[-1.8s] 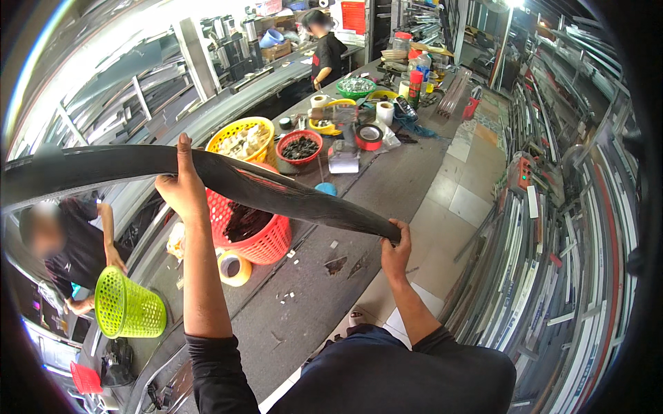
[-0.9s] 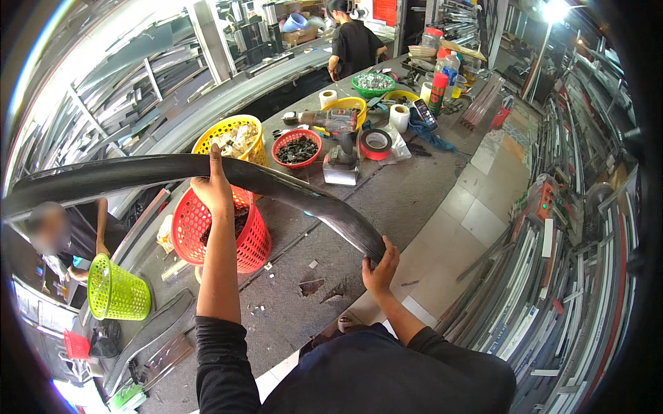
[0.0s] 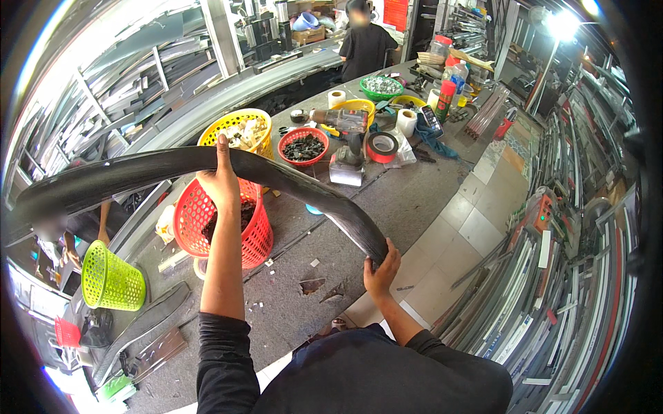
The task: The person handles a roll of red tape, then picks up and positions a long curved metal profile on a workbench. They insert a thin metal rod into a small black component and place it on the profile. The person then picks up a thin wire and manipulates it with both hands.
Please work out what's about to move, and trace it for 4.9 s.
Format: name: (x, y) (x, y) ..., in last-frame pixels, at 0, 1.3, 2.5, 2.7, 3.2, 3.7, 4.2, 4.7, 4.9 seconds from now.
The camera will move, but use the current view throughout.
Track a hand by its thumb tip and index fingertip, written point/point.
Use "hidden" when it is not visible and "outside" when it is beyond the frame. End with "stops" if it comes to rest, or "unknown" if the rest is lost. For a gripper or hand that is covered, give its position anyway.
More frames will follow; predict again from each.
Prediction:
long black pleated mesh bundle: (223, 161) (178, 177) (211, 353) (203, 357) (198, 360) (186, 372) (172, 374) (180, 369) (181, 358)
left hand: (221, 136)/(225, 144) (122, 179)/(142, 178) (183, 383)/(176, 380) (170, 402)/(146, 380) (162, 395)/(151, 383) (144, 397)/(137, 396) (146, 389)/(138, 389) (152, 393)/(140, 385) (144, 394)/(132, 383)
right hand: (367, 258)/(388, 239) (399, 237)/(409, 220) (348, 263)/(333, 242) (340, 289)/(316, 256) (298, 312)/(278, 293) (279, 307)/(266, 299) (285, 295)/(283, 287) (284, 300)/(273, 288) (264, 310)/(249, 296)

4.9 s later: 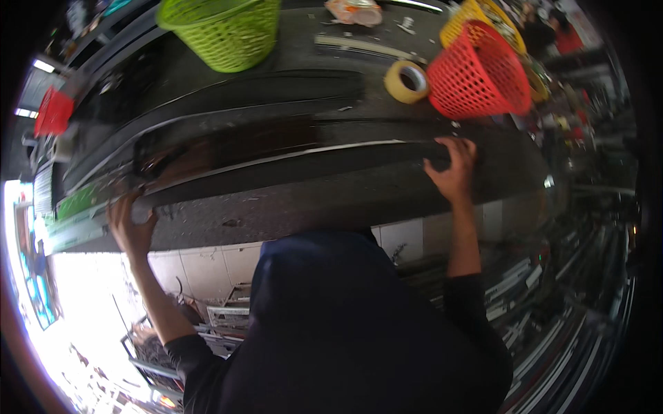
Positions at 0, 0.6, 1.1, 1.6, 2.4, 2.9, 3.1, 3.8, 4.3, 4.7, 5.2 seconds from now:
long black pleated mesh bundle: (285, 168) (271, 200) (273, 196) (288, 168) (299, 207) (301, 197) (288, 185) (304, 207) (308, 236) (312, 236) (316, 238)
left hand: (147, 213)/(137, 192) (110, 224)/(98, 226) (112, 220)/(99, 228) (128, 220)/(123, 198) (133, 248)/(133, 227) (161, 235)/(158, 222) (160, 234)/(158, 221) (139, 252)/(139, 239) (127, 263)/(128, 250) (137, 257)/(137, 245) (145, 257)/(145, 242)
right hand: (431, 161)/(440, 141) (443, 169)/(469, 167) (452, 165)/(484, 162) (450, 175)/(451, 156) (463, 178)/(456, 171) (428, 151)/(435, 149) (403, 139)/(410, 135) (313, 201)/(311, 193) (316, 213)/(311, 207) (315, 211)/(311, 206) (312, 208)/(310, 205)

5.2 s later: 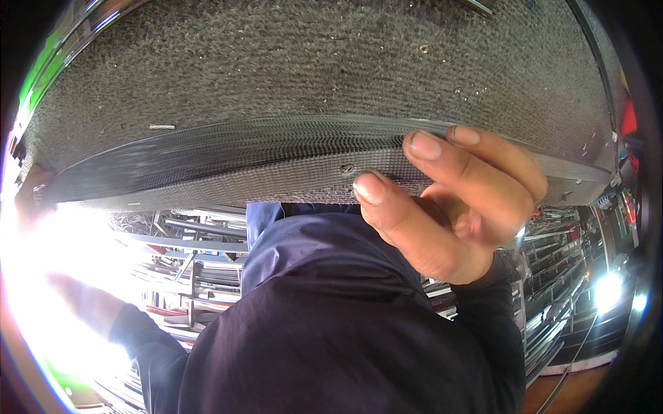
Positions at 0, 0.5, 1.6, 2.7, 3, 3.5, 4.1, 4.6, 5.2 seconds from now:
long black pleated mesh bundle: (331, 150) (308, 102) (188, 189) (337, 32) (366, 13) (394, 50) (295, 43) stops
left hand: (65, 190)/(62, 160) (64, 185)/(57, 156) (96, 236)/(71, 185) (87, 141)/(57, 116) (66, 139)/(46, 121) (104, 128)/(66, 99) unknown
right hand: (359, 193)/(360, 198) (356, 156)/(345, 157) (513, 269)/(555, 273) (533, 135)/(565, 107) (524, 133)/(552, 117) (516, 139)/(570, 129) (580, 98)/(588, 106) (580, 100)/(588, 105) (586, 101)/(594, 109)

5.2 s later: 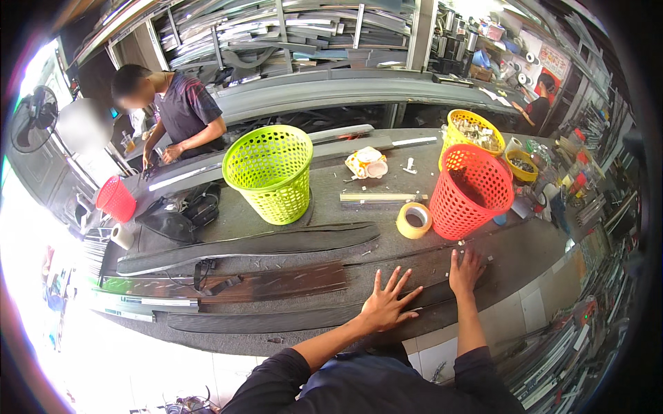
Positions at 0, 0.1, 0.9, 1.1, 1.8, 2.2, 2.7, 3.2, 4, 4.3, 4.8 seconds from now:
long black pleated mesh bundle: (326, 317) (326, 317) (326, 317) (326, 317) (326, 317) (326, 317) (326, 317) (326, 317) (326, 317) (326, 317) (340, 318)
thin metal rod: hidden hidden hidden hidden hidden hidden hidden hidden (547, 168) (563, 198) (557, 209)
left hand: (416, 314)/(420, 286) (416, 315)/(420, 286) (411, 298)/(406, 262) (405, 302)/(398, 269) (390, 303)/(390, 275) (469, 284)/(465, 261) (471, 281)/(456, 258) (471, 283)/(458, 261) (468, 286)/(459, 263) (465, 292)/(460, 266) (473, 287)/(472, 271)
right hand: (448, 254)/(464, 245) (445, 256)/(462, 244) (437, 258)/(456, 248) (440, 253)/(460, 244) (435, 261)/(466, 245) (508, 250)/(507, 248) (537, 199)/(535, 200) (523, 161)/(521, 161) (542, 173)/(541, 172) (561, 205)/(560, 202) (561, 228)/(559, 221)

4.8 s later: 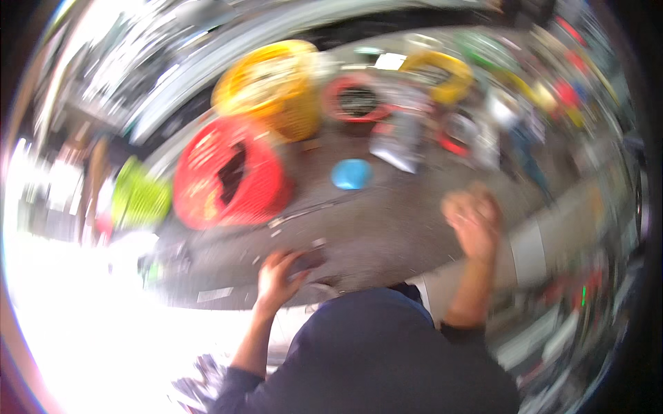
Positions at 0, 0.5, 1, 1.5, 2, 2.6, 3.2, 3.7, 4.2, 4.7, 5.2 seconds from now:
long black pleated mesh bundle: (202, 285) (238, 283) (240, 283) (233, 279) (230, 279) (240, 282) (234, 282) (227, 281) stops
thin metal rod: (469, 167) (441, 193) (387, 237) (387, 266) (385, 269) (383, 275) (381, 277) (379, 275) (379, 272) (379, 271) (380, 277)
left hand: (307, 274)/(303, 255) (390, 261)/(385, 237) (366, 264)/(361, 244) (360, 255)/(353, 240) (360, 254)/(351, 241) (361, 265)/(360, 241) (366, 261)/(361, 239) (359, 252)/(356, 237) (360, 251)/(356, 236) (361, 253)/(356, 237) (365, 266)/(360, 249)
right hand: (468, 213)/(467, 195) (434, 204)/(433, 200) (401, 265)/(401, 263) (402, 289)/(402, 285) (402, 294)/(399, 287) (397, 301)/(394, 294) (390, 302)/(391, 296) (388, 299)/(389, 296) (389, 296)/(388, 293) stops

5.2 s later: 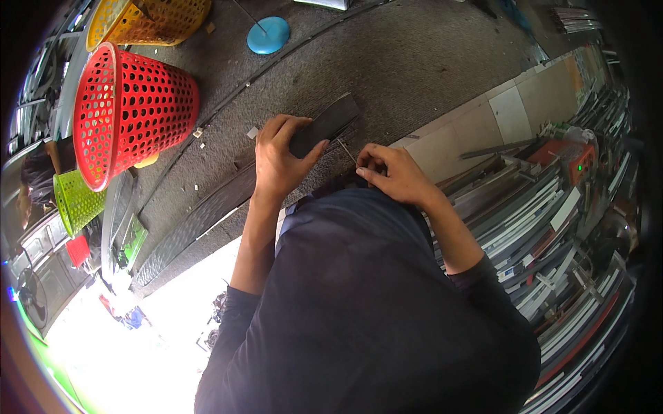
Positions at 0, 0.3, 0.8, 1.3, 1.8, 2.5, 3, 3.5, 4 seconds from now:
long black pleated mesh bundle: (192, 228) (192, 227) (197, 223) (204, 211) (203, 211) (208, 208) (211, 203) stops
thin metal rod: (346, 150) (348, 153) (351, 158) stops
left hand: (322, 142)/(307, 123) (321, 143)/(310, 126) (322, 137)/(317, 118) (322, 140)/(314, 113) (319, 145)/(318, 128) (325, 157)/(324, 126) (329, 152)/(313, 113) (315, 135)/(305, 103) (321, 140)/(307, 104)
right hand: (359, 170)/(361, 165) (360, 175)/(362, 169) (366, 179)/(365, 175) (368, 186)/(370, 183) (367, 184)/(367, 180) (363, 184)/(364, 181) (366, 184)/(365, 182) (363, 185)/(364, 181) (361, 180)/(360, 178)

